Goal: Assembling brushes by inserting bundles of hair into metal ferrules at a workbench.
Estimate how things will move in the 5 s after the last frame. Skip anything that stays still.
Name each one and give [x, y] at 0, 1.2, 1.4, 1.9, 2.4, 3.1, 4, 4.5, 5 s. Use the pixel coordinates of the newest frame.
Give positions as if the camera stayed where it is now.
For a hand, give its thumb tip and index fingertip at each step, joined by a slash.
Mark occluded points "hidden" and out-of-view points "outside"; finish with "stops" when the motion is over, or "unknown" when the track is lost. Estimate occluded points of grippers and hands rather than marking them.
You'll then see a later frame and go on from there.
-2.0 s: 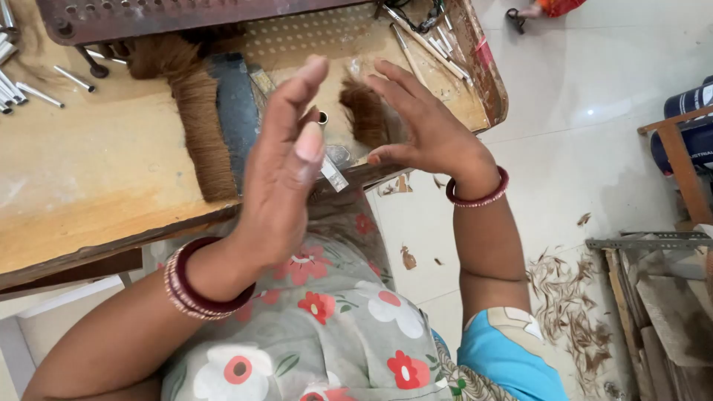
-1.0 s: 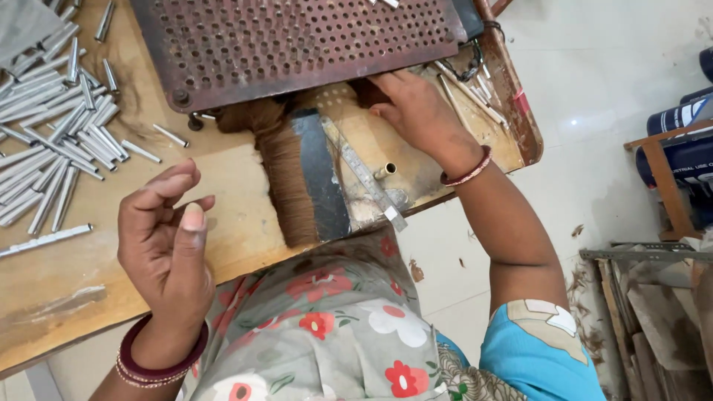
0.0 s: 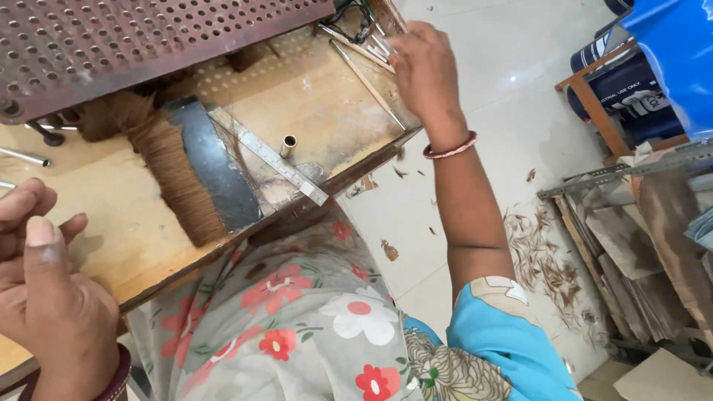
left hand: [43, 225]/[36, 203] [34, 230]/[41, 196] [42, 231]/[47, 195] [42, 226]/[46, 196] [52, 218]/[60, 195] [61, 209]/[58, 202] [94, 117]/[64, 80] [79, 59]/[57, 11] [71, 45]/[57, 8]
right hand: [395, 60]/[393, 43] [392, 41]/[392, 35] [401, 75]/[405, 61] [397, 75]/[398, 72] [380, 23]/[389, 25] outside/[401, 9] [414, 38]/[414, 38] [418, 24]/[425, 31] [325, 67]/[340, 62]

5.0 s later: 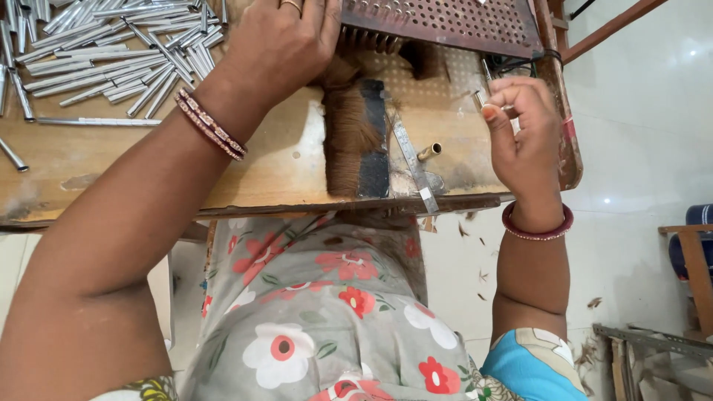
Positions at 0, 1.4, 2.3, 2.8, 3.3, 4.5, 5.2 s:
thick light brown hair bundle: [340, 69] [340, 69] hidden hidden hidden [316, 78] [227, 92]
left hand: [313, 20]/outside [308, 85]/[284, 90] [323, 76]/[323, 76] [329, 84]/[329, 78] [331, 79]/[333, 74] [294, 81]/[291, 68] [204, 84]/[214, 91]
right hand: [490, 101]/[497, 102] [353, 65]/[359, 65] [353, 53]/[361, 38] [340, 82]/[337, 71] [362, 84]/[360, 77] [343, 109]/[345, 97] [355, 95]/[362, 68]

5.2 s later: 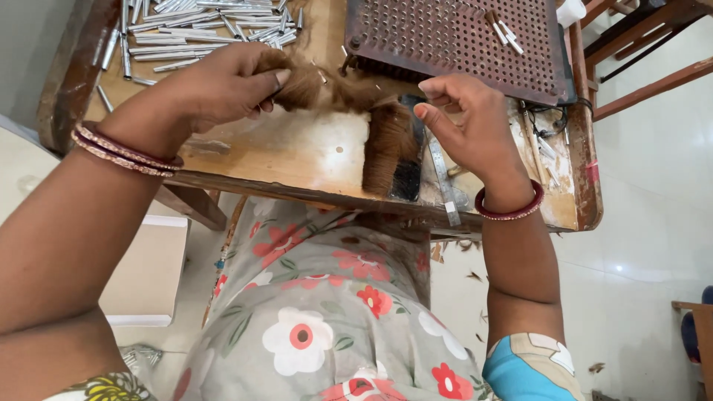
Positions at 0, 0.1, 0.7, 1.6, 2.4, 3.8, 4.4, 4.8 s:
thick light brown hair bundle: [312, 87] [308, 104] [304, 114] [319, 110] [315, 114] [317, 122] [326, 134] [320, 130]
thin tuft of stray hair: hidden hidden hidden [336, 69] [464, 68] [614, 256] hidden hidden
left hand: [287, 79]/[291, 87] [280, 99]/[287, 100] [311, 164]/[297, 103] [290, 138]/[300, 115] [301, 139]/[307, 115] [306, 143]/[316, 96] [307, 153]/[321, 114] [308, 110]/[298, 71]
right hand: [417, 108]/[426, 87] [409, 111]/[418, 88] [358, 124]/[361, 97] [346, 71]/[350, 67] [488, 31]/[482, 35] [614, 264]/[615, 263] [583, 193]/[610, 168] [375, 128]/[351, 95]

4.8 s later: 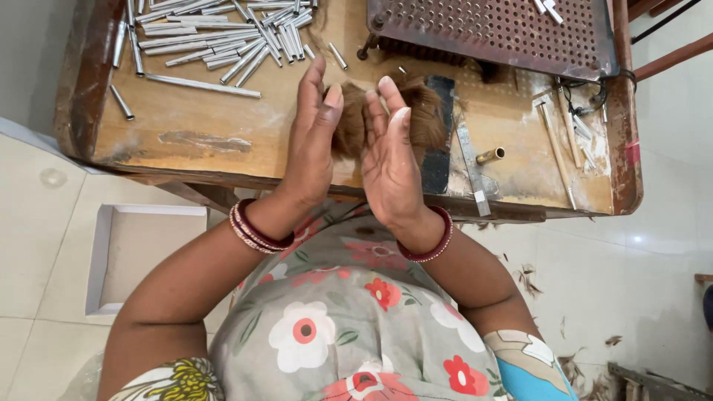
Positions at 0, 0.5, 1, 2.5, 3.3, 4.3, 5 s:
thick light brown hair bundle: [351, 120] [349, 119] [340, 120] [359, 121] [358, 105] [353, 115] [345, 101]
left hand: [339, 100]/[326, 58] [317, 114]/[327, 59] [288, 106]/[311, 59] [369, 157]/[354, 71] [369, 133]/[357, 57] [320, 82]/[339, 44] [275, 99]/[208, 39]
right hand: [408, 116]/[380, 81] [423, 115]/[388, 80] [417, 119]/[387, 82] [389, 134]/[391, 94] [465, 257]/[467, 212] [359, 131]/[351, 103] [361, 105]/[355, 95]

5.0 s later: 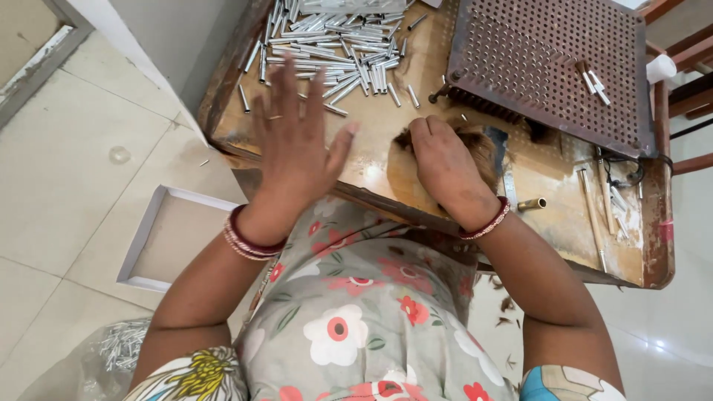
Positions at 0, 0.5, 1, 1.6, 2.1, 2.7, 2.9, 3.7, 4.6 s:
small dark brown hair bundle: [543, 134] [543, 134] [543, 134] [543, 134] [543, 134] [543, 134] [543, 134] [529, 143] [565, 137]
thick light brown hair bundle: [408, 140] [425, 104] [260, 66] [257, 106] stops
pile of silver metal ferrules: [334, 56] [349, 57] [359, 47] stops
left hand: [355, 127]/[316, 68] [364, 95]/[310, 22] [388, 147]/[352, 97] [389, 133]/[366, 76] [390, 143]/[368, 81] [391, 147]/[357, 73] [394, 144]/[352, 73] [388, 137]/[349, 72] [401, 140]/[362, 76]
right hand: [420, 147]/[417, 137] [415, 116]/[418, 108] [260, 76]/[269, 61] [281, 93]/[292, 70] [321, 84]/[306, 64] [561, 174]/[569, 151] [548, 185]/[553, 163] [527, 156]/[532, 135] [558, 144]/[551, 139]

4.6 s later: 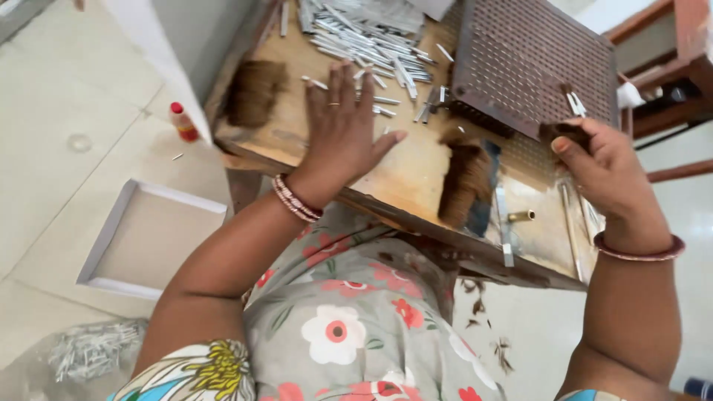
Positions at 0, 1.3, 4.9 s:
small dark brown hair bundle: [563, 134] [269, 51] hidden
left hand: [402, 135]/[363, 69] [402, 135]/[377, 77] unknown
right hand: [555, 141]/[548, 136] [288, 47]/[283, 28] [542, 99]/[550, 76]

